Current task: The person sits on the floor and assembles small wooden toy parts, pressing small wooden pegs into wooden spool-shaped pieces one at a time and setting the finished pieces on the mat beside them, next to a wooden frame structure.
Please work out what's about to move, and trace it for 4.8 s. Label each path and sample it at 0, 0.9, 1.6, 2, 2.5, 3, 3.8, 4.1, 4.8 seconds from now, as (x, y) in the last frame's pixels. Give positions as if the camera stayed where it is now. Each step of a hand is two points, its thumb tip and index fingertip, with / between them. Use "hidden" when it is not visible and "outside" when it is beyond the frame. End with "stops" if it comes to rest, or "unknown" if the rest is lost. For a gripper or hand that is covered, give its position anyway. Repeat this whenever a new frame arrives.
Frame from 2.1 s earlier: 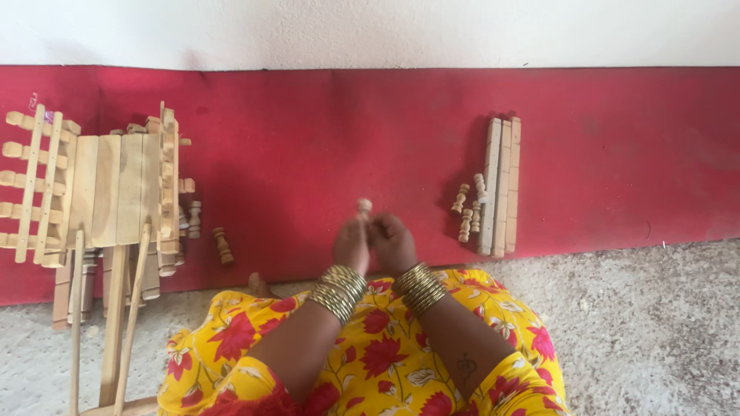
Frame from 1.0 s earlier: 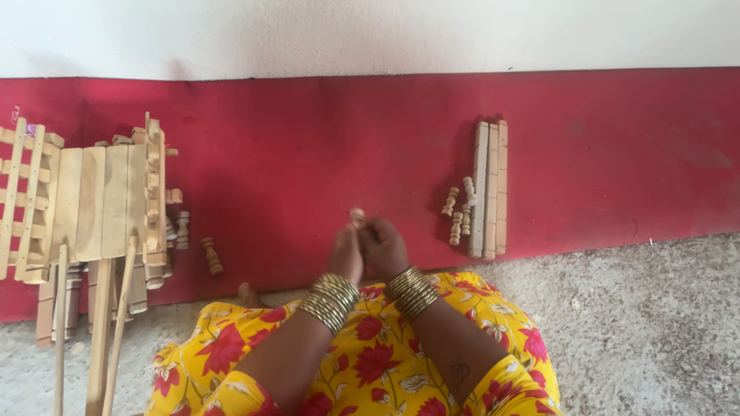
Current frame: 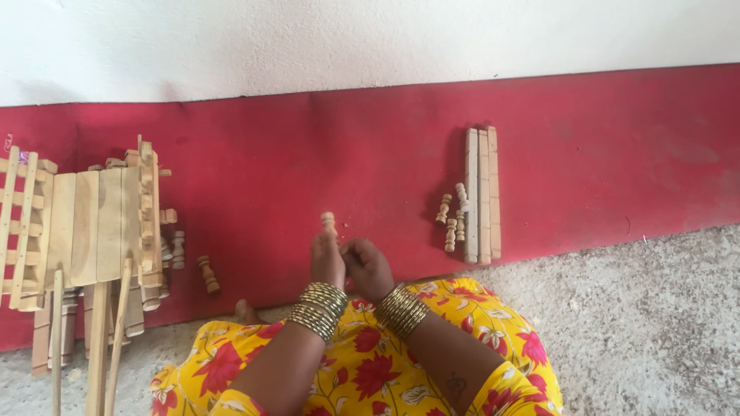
small turned wooden spool: (328, 225) (340, 228) (340, 229) (340, 230) (357, 241) (357, 240) (360, 239) (343, 228) (356, 235)
left hand: (324, 218)/(340, 240) (331, 226)/(345, 238) (333, 227)/(347, 235) (333, 225)/(348, 237) (348, 233)/(365, 246) (355, 232)/(369, 243) (357, 231)/(363, 247) (332, 230)/(348, 243) (347, 227)/(364, 240)
right hand: (343, 256)/(342, 253) (348, 251)/(347, 247) (349, 248)/(349, 245) (351, 247)/(350, 244) (363, 236)/(361, 234) (365, 236)/(361, 236) (365, 232)/(365, 231) (350, 249)/(350, 246) (362, 237)/(362, 234)

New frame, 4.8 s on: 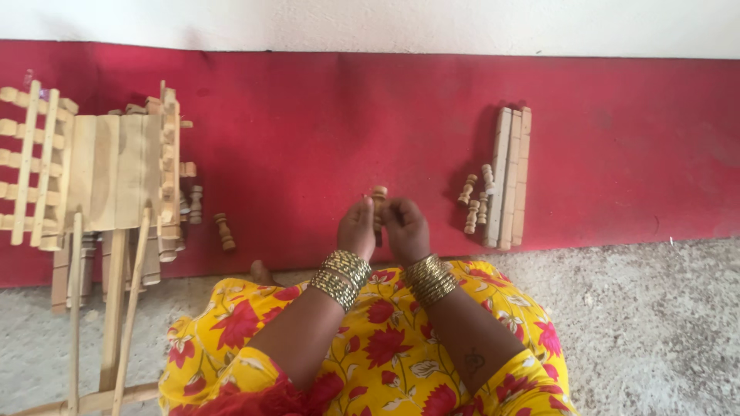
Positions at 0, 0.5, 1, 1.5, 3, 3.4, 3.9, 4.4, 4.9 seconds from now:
small turned wooden spool: (378, 207) (369, 196) (378, 209) (391, 203) (391, 202) (397, 201) (389, 201) (391, 201) (391, 209)
left hand: (370, 197)/(386, 212) (363, 197)/(375, 208) (369, 203)/(383, 205) (387, 207)/(391, 203) (379, 203)/(387, 213) (389, 208)/(391, 213) (376, 201)/(386, 210) (388, 206)/(389, 205) (395, 213)/(382, 212)
right hand: (385, 210)/(385, 206) (375, 217)/(375, 215) (387, 207)/(387, 203) (405, 197)/(401, 195) (404, 198)/(398, 195) (403, 196)/(395, 196) (404, 194)/(398, 194) (403, 195)/(397, 194) (410, 191)/(403, 193)

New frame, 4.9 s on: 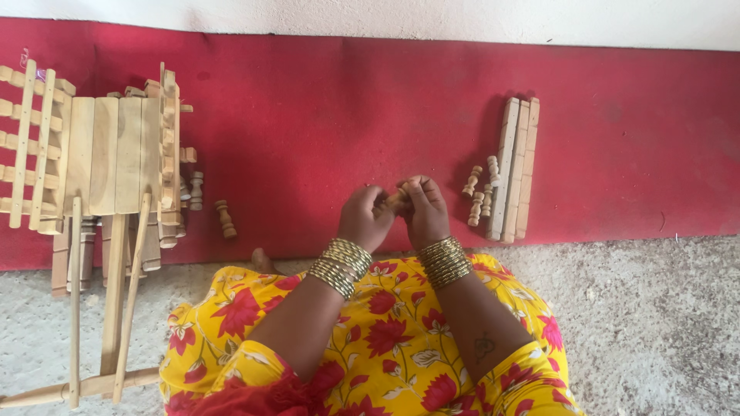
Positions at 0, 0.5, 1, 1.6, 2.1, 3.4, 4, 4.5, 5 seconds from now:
small turned wooden spool: (395, 199) (394, 194) (387, 199) (368, 185) (383, 186) (381, 197) (385, 199) (393, 205) (395, 202)
left hand: (399, 204)/(386, 202) (399, 197)/(390, 200) (378, 186)/(394, 199) (365, 179)/(371, 183) (383, 184)/(386, 188) (375, 186)/(381, 189) (382, 191)/(384, 173) (389, 207)/(394, 217) (392, 204)/(390, 201)
right hand: (415, 181)/(408, 183) (415, 184)/(409, 185) (402, 186)/(398, 187) (383, 205)/(381, 201) (371, 208)/(365, 203) (388, 208)/(392, 208) (396, 201)/(392, 208) (406, 189)/(401, 193) (406, 194)/(396, 198)

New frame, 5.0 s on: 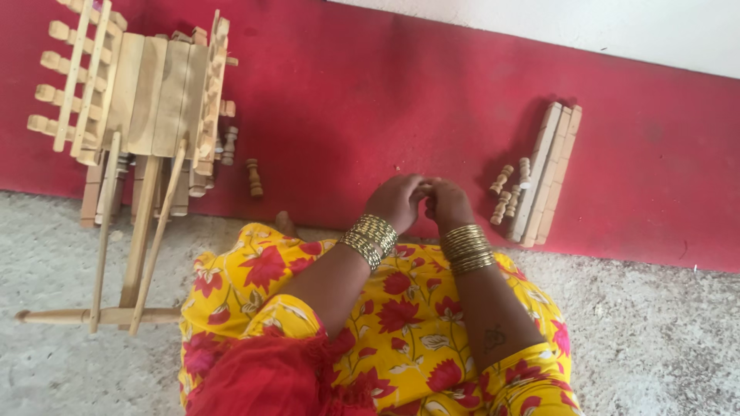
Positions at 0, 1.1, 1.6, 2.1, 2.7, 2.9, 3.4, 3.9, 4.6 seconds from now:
small turned wooden spool: (424, 187) (510, 181) stops
small turned wooden spool: (254, 177) (254, 177) (254, 177) hidden hidden hidden (387, 161) (414, 173) (416, 177)
left hand: (425, 187)/(422, 184) (522, 183)/(515, 192) (512, 190)/(507, 169) (286, 157)/(273, 152) (269, 170)/(251, 157) (275, 152)/(263, 139) (379, 163)/(392, 170) (416, 179)/(417, 184) (410, 168)/(420, 182)
right hand: (437, 181)/(426, 183) (529, 176)/(526, 170) (529, 181)/(534, 167) (419, 181)/(411, 179) (286, 190)/(281, 184) (302, 186)/(297, 176) (387, 160)/(387, 161) (419, 188)/(419, 185) (424, 173)/(425, 168)

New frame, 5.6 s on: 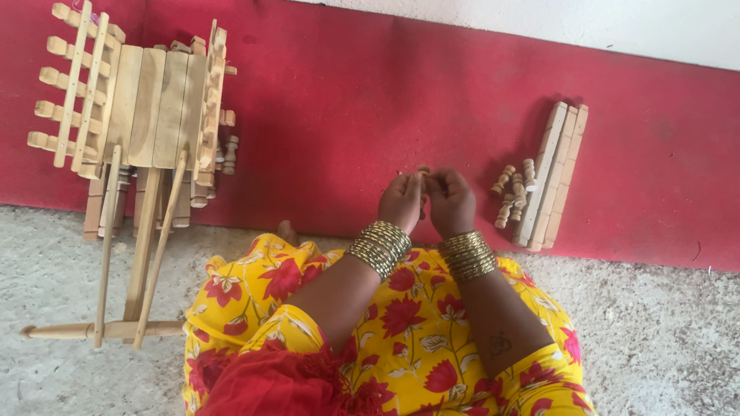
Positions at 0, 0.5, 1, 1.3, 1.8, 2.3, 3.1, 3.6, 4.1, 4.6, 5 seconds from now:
small turned wooden spool: (423, 180) (421, 179) (414, 181) (409, 169) (418, 181) (432, 181) (449, 189) (450, 191) (451, 196) (452, 194) (437, 179)
left hand: (419, 174)/(429, 185) (419, 176)/(427, 182) (414, 172)/(421, 191) (404, 169)/(412, 185) (411, 175)/(423, 190) (424, 178)/(431, 198) (440, 202)/(438, 189) (444, 194)/(438, 207) (436, 190)/(437, 213) (437, 193)/(439, 217) (434, 194)/(422, 198)
right hand: (429, 178)/(431, 176) (428, 180)/(429, 178) (423, 183)/(422, 185) (416, 189)/(416, 186) (426, 179)/(427, 177) (434, 178)/(437, 166) (456, 177)/(451, 177) (461, 171)/(459, 169) (465, 174)/(463, 171) (461, 173)/(457, 174) (446, 184)/(438, 179)

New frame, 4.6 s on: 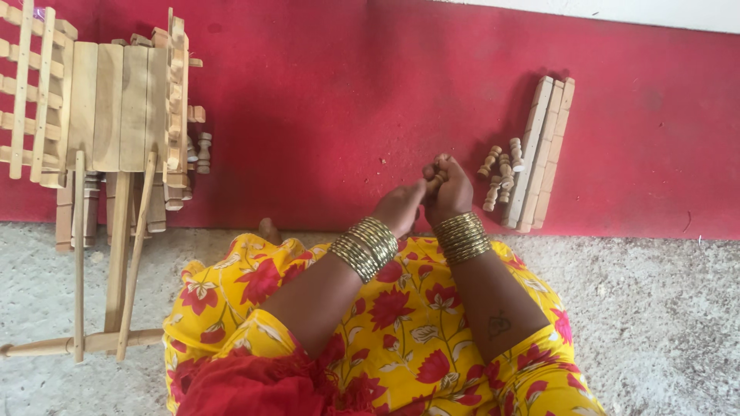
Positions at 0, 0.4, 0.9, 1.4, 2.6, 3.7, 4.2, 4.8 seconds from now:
small turned wooden spool: (435, 181) (419, 167) (400, 165) (403, 178) (407, 169) (405, 167) (405, 161) (372, 166)
left hand: (421, 181)/(424, 205) (417, 182)/(405, 187) (413, 160)/(393, 180) (400, 151)/(400, 163) (400, 159)/(406, 162) (403, 146)/(398, 149) (407, 156)/(402, 148) (360, 136)/(371, 146)
right hand: (444, 158)/(440, 160) (429, 171)/(421, 165) (404, 169)/(401, 173) (390, 183)/(394, 196) (400, 180)/(397, 183) (403, 181)/(400, 185) (406, 175)/(413, 177) (409, 161)/(399, 192)

